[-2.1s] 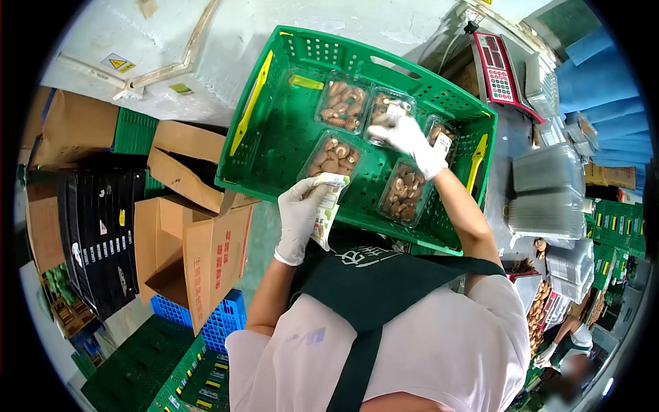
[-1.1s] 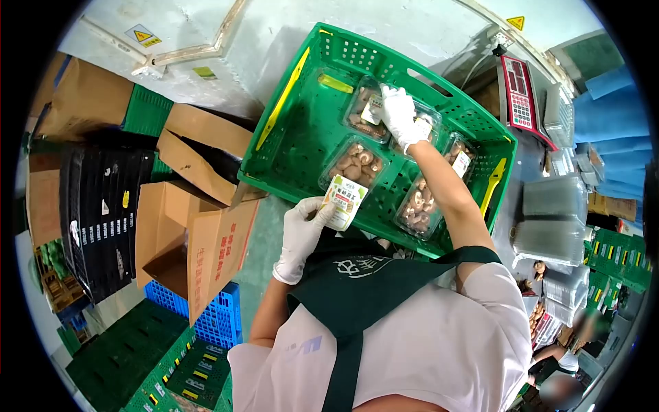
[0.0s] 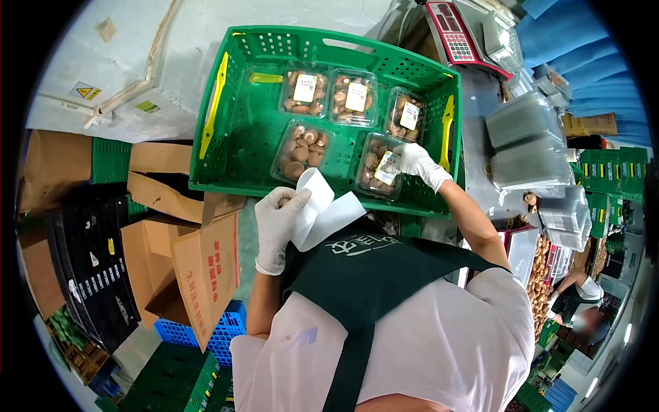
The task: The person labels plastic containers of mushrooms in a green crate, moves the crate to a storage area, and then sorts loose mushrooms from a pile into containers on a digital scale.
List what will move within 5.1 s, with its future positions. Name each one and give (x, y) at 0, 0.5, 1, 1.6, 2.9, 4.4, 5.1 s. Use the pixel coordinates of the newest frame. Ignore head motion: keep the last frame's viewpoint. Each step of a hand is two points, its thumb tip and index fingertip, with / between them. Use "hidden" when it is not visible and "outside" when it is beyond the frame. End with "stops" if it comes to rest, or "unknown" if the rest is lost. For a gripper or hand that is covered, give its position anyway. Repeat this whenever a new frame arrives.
strip of product labels on white backing paper: (321, 211) (320, 210) (305, 191) (222, 204) hidden hidden hidden
white and green product label: hidden hidden (311, 167) (339, 133) (303, 155) stops
small strip of stickers: hidden hidden hidden hidden hidden (502, 199) (461, 208)
left hand: (307, 191)/(302, 199) (306, 183)/(304, 189) (281, 176)/(302, 173) (202, 209)/(203, 200) (276, 222)/(266, 203) (368, 222)/(366, 206) (451, 204)/(454, 194)
right hand: (388, 172)/(394, 159) (354, 168)/(358, 154) (330, 205)/(313, 195) (347, 143)/(345, 144) (358, 159)/(357, 172) (494, 208)/(491, 207) (470, 217)/(470, 213)

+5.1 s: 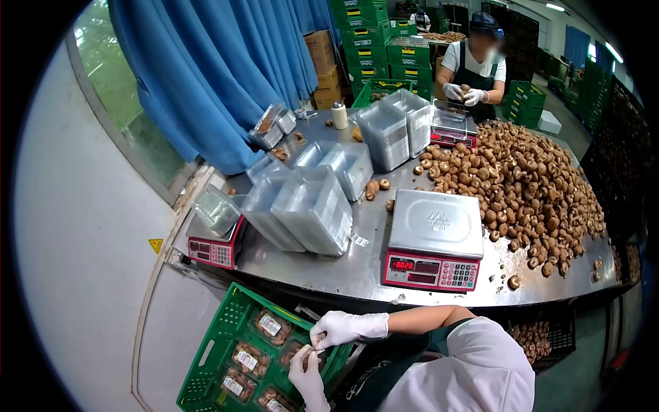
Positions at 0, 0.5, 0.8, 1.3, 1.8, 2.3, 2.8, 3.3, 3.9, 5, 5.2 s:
small strip of stickers: (314, 349) (300, 357) (291, 360) (279, 363) (272, 372) (267, 385) (261, 395) hidden hidden hidden hidden
small strip of stickers: (360, 240) (360, 240) (360, 240) (360, 240) (360, 240) (360, 240) (360, 240) (360, 240) (357, 242) (274, 374) (269, 384)
left hand: (311, 354)/(305, 348) (304, 365)/(302, 359) (298, 367)/(296, 362) (286, 369)/(285, 364) (279, 377)/(276, 373) (269, 392)/(267, 389) (261, 400)/(259, 396) (309, 385)/(304, 382) (345, 342)/(340, 342) (283, 375)/(280, 366) (275, 385)/(272, 377)
right hand: (318, 349)/(318, 344) (300, 353)/(300, 352) (288, 355)/(289, 354) (279, 359)/(275, 352) (280, 375)/(270, 371) (268, 324)/(270, 320) (275, 319)/(275, 316) (315, 295)/(316, 289) (355, 239)/(355, 233) (285, 369)/(274, 363) (276, 379)/(266, 376)

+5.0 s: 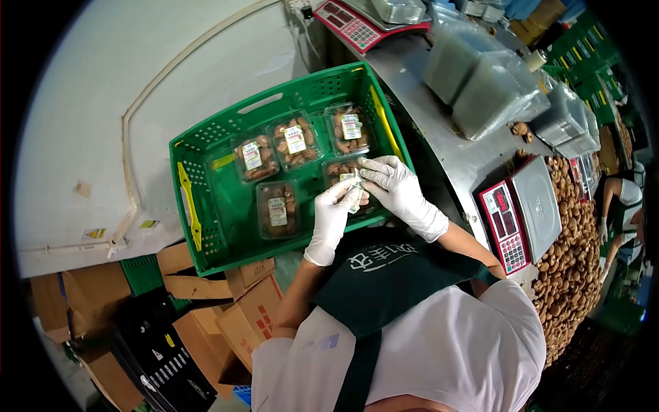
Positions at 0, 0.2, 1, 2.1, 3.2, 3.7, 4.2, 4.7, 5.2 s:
small strip of stickers: (355, 181) (339, 187) (273, 202) (281, 194) (232, 212) (235, 213) (235, 216) (226, 217) (247, 207)
left hand: (356, 189)/(358, 177) (332, 193)/(334, 180) (269, 216)/(259, 199) (282, 202)/(270, 184) (216, 219)/(219, 218) (220, 221)/(223, 219) (220, 224)/(223, 222) (210, 228)/(212, 227) (234, 210)/(232, 207)
right hand: (366, 185)/(363, 169) (341, 187)/(335, 175) (307, 146)/(305, 146) (284, 199)/(279, 189) (256, 154)/(262, 148) (261, 147)/(265, 144) (258, 149)/(259, 146) (272, 144)/(285, 133) (244, 215)/(237, 197)

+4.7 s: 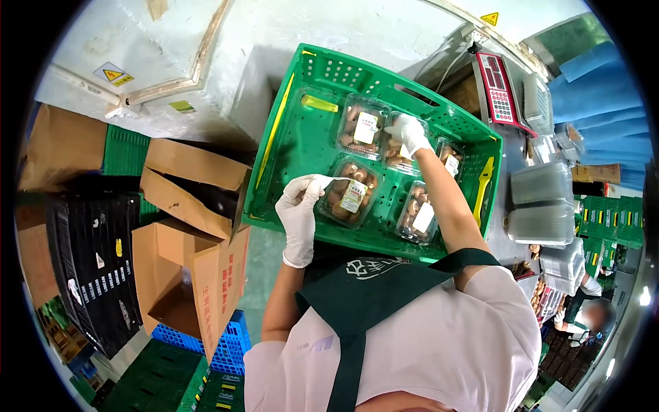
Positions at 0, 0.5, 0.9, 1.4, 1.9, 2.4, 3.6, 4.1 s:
small strip of stickers: (332, 180) (371, 189) (411, 206) (424, 225) (408, 230) (401, 219) (363, 208) hidden
left hand: (315, 183)/(316, 183) (361, 185)/(362, 181) (408, 217)/(400, 184) (415, 225)/(418, 220) (409, 225)/(406, 228) (401, 215)/(398, 217) (365, 212)/(360, 212) (226, 205)/(233, 213)
right hand: (382, 129)/(397, 129) (379, 203)/(372, 175) (415, 216)/(413, 204) (432, 232)/(434, 219) (435, 214)/(437, 216) (429, 221)/(442, 219) (394, 202)/(395, 204) (358, 201)/(365, 199)

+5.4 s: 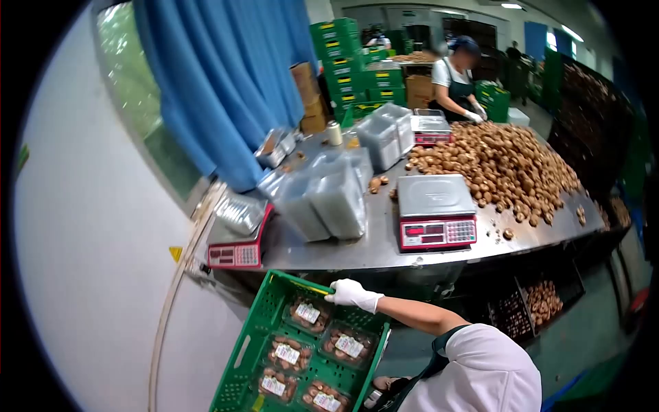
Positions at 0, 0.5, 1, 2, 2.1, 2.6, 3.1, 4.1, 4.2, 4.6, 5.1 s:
green plastic crate with mushroom containers: hidden hidden (530, 321) (602, 314) (606, 311) (623, 295) (628, 289) (614, 305) stops
white and green product label: hidden hidden (524, 302) (608, 289) (611, 287) (624, 273) (628, 270) (614, 293) stops
white and green product label: hidden hidden (534, 359) (587, 356) (591, 352) (614, 331) (621, 320) (606, 332) (607, 331) (609, 324) (609, 324)
white and green product label: hidden hidden (507, 356) (588, 313) (592, 310) (611, 297) (617, 289) (603, 306) stops

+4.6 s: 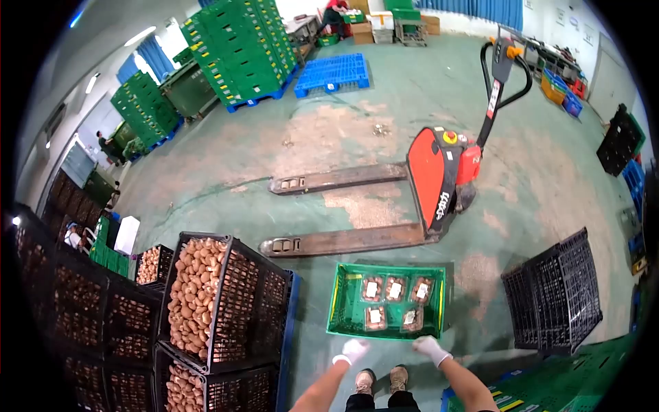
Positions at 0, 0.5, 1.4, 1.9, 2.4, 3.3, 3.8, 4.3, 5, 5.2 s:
left hand: (368, 345)/(366, 343) outside/(441, 410) unknown
right hand: (415, 349)/(413, 348) (445, 361)/(447, 358) outside outside outside unknown

